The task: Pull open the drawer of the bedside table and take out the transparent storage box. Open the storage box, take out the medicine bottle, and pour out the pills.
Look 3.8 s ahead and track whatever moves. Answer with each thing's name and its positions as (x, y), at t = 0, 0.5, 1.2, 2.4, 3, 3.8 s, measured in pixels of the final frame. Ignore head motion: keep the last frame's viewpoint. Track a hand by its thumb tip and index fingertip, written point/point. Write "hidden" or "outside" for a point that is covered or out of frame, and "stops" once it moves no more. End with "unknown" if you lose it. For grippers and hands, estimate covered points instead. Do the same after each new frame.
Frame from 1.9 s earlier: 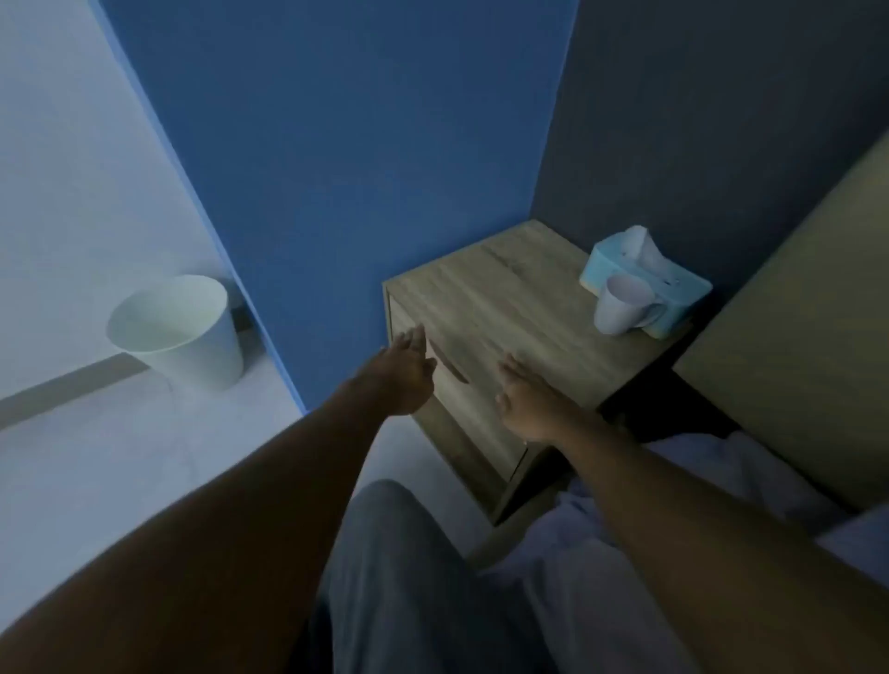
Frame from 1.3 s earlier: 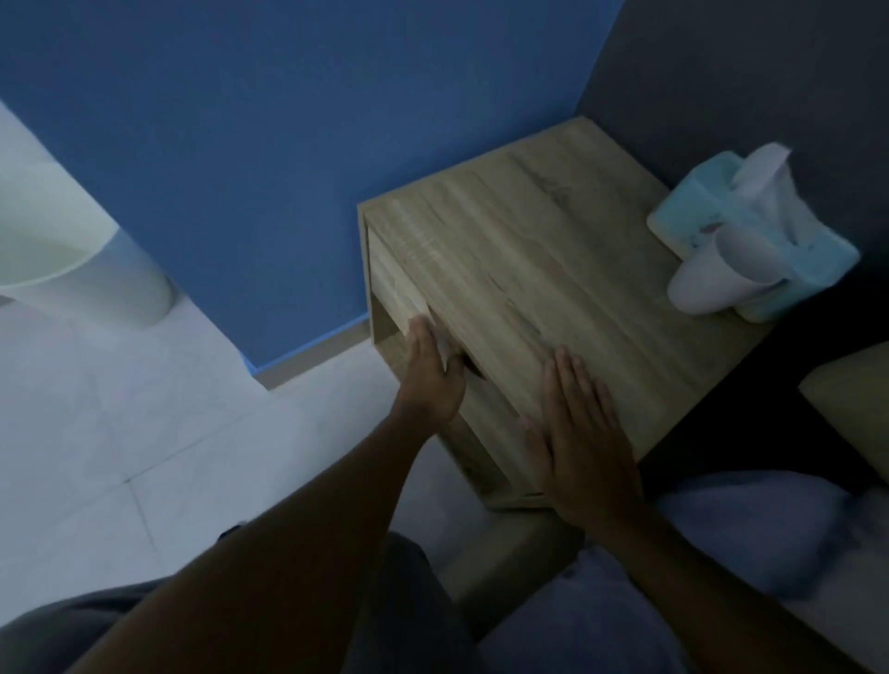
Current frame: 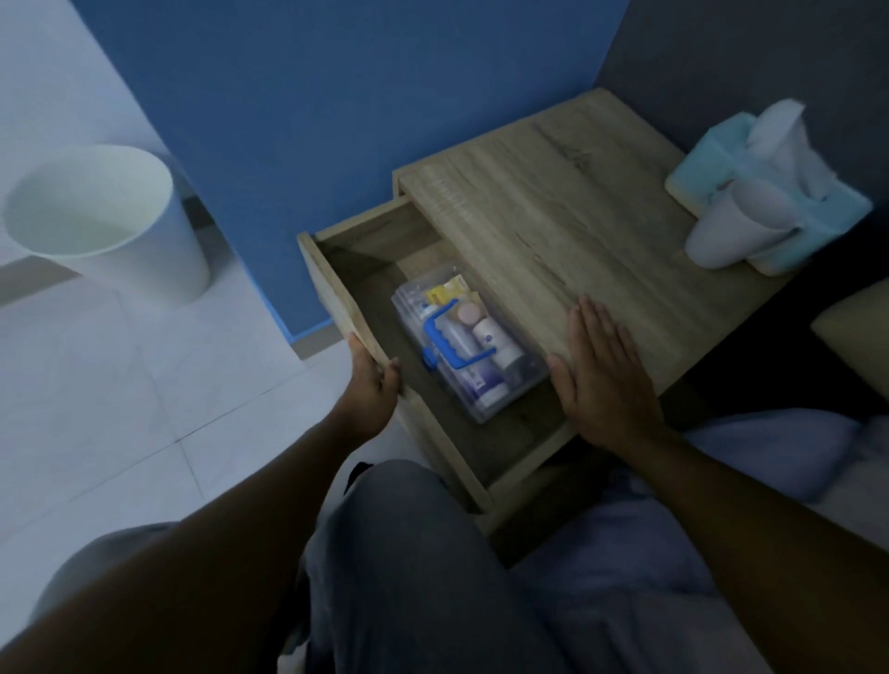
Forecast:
wooden drawer: (410, 364) (382, 383) (431, 383) stops
clear storage box with blue handle: (467, 342) (467, 342) (437, 356) (460, 177) (493, 156) (486, 139)
left hand: (402, 355)/(364, 320) (367, 382)/(322, 344) (390, 319)/(390, 281) (399, 108)/(373, 107) (452, 94)/(422, 84) (449, 159)/(447, 168)
right hand: (557, 356)/(578, 312) (555, 356)/(578, 310) (461, 389)/(525, 362) (542, 195)/(568, 178) (564, 156)/(588, 157) (490, 211)/(550, 141)

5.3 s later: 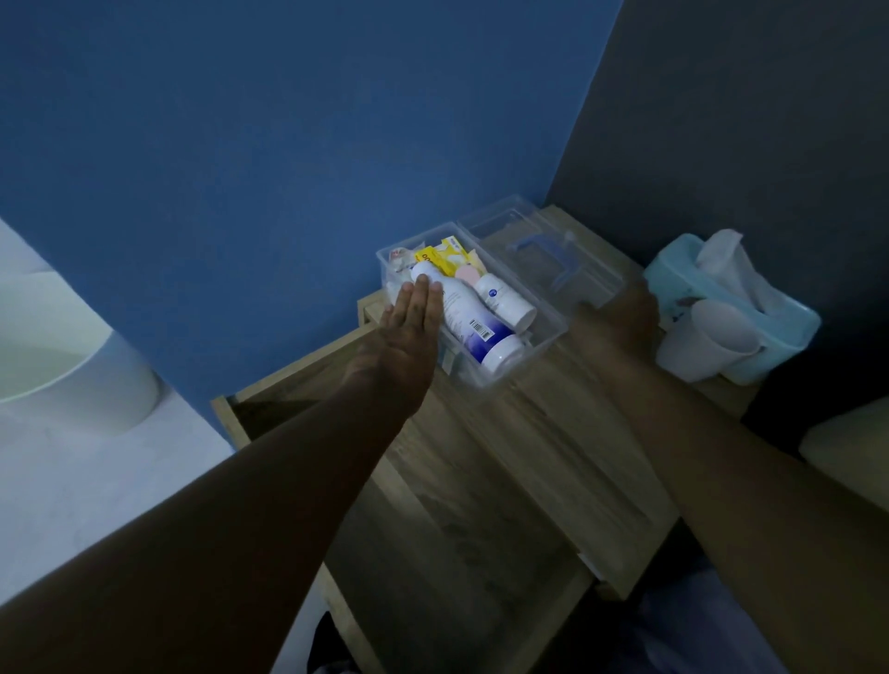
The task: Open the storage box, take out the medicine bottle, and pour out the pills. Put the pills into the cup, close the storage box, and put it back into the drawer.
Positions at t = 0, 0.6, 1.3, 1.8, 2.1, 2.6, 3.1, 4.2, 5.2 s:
small pink bottle cap: (467, 274) (466, 271) (518, 287) (602, 305) (623, 311) (634, 333) (602, 334) (634, 468) (621, 479)
small clear pill jar: hidden hidden (513, 299) (576, 317) (587, 322) (593, 337) (571, 342) (572, 420) (580, 437)
left hand: (409, 348)/(427, 274) (412, 342)/(431, 278) (453, 368)/(462, 275) (570, 304)/(609, 312) (587, 311)/(622, 311) (585, 322)/(623, 327) (569, 342)/(597, 342) (590, 423)/(580, 412) (545, 487)/(537, 422)
right hand: (585, 306)/(615, 288) (464, 272)/(452, 261) (511, 301)/(508, 264) (598, 317)/(594, 280) (629, 332)/(616, 266) (634, 309)/(633, 299) (608, 342)/(609, 334) (629, 467)/(630, 464) (638, 507)/(656, 460)

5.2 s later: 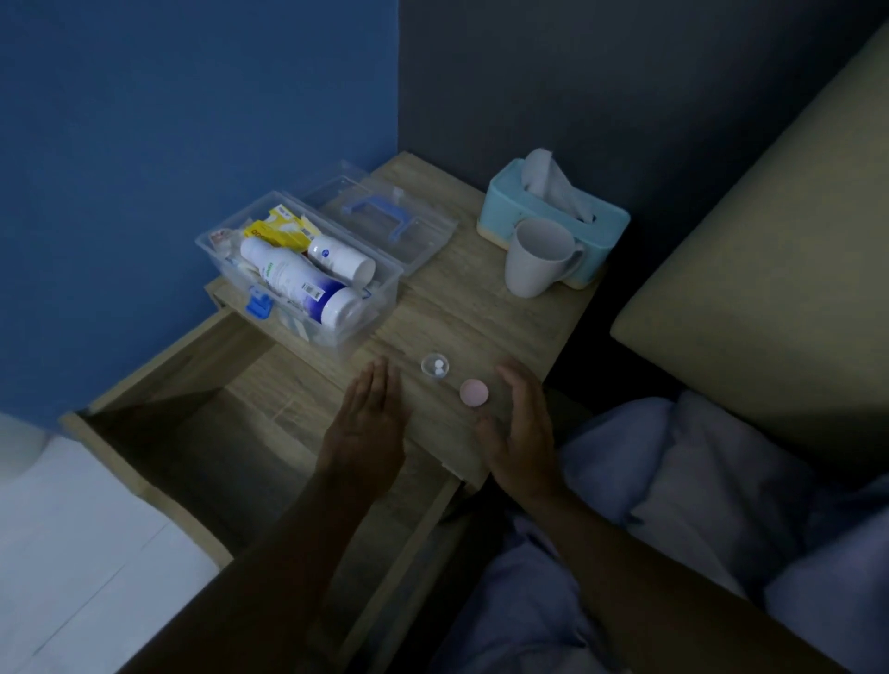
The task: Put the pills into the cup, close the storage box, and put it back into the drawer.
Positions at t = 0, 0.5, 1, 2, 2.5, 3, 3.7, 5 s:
clear storage box with blue handle: (300, 272) (300, 272) (300, 272) (300, 272) (300, 272) (318, 268) (286, 258) (301, 260)
white mug: (540, 257) (534, 254) (529, 262) (474, 317) (448, 318) stops
left hand: (407, 416)/(393, 361) (401, 414)/(396, 357) (403, 414)/(395, 360) (391, 421)/(394, 357) (284, 356)/(246, 280) (273, 339)/(254, 264) (239, 343)/(208, 271) (264, 308)/(241, 292)
right hand: (480, 412)/(498, 369) (520, 273)/(559, 209) (514, 291)/(531, 226) (458, 348)/(490, 266) (372, 270)/(417, 230) (429, 221)/(430, 232) (326, 315)/(344, 257) (315, 306)/(324, 262)

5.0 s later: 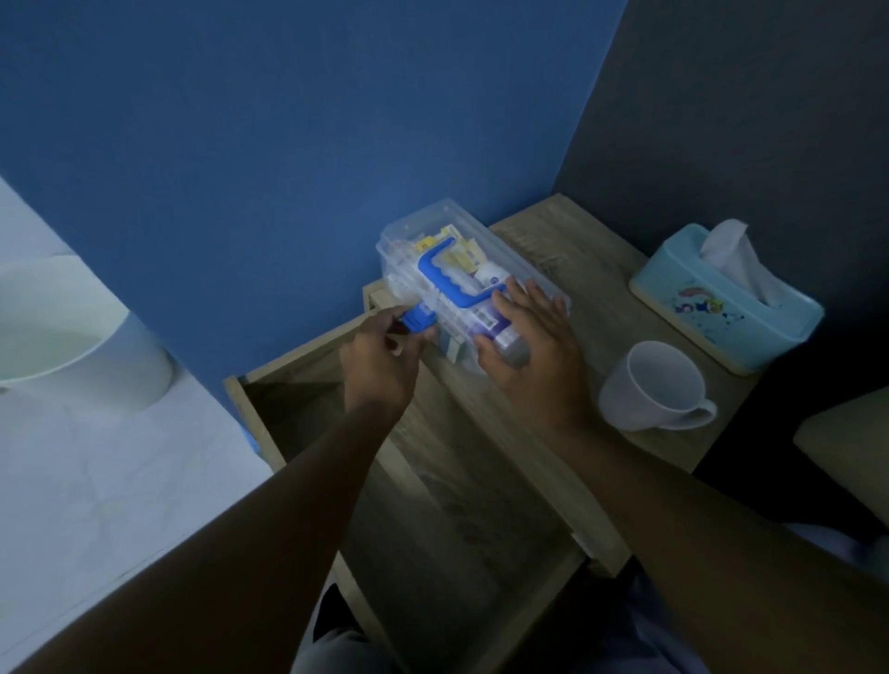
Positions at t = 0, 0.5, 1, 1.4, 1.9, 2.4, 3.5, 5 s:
wooden drawer: (417, 507) (417, 507) (417, 507) (417, 507) (417, 507) (417, 507) (417, 507) (422, 477)
clear storage box with blue handle: (465, 285) (467, 284) (466, 284) (468, 284) (463, 295) (401, 384) (414, 477) (457, 441)
left hand: (430, 325)/(407, 304) (430, 310)/(409, 289) (452, 336)/(428, 285) (407, 223)/(364, 219) (416, 245)/(389, 245) (337, 315)/(300, 317) (366, 434)/(356, 429) (406, 457)/(369, 420)
right hand: (484, 336)/(501, 295) (484, 335)/(499, 294) (481, 336)/(497, 296) (525, 291)/(586, 265) (519, 293)/(548, 300) (464, 403)/(520, 383) (460, 506)/(494, 479) (544, 497)/(531, 446)

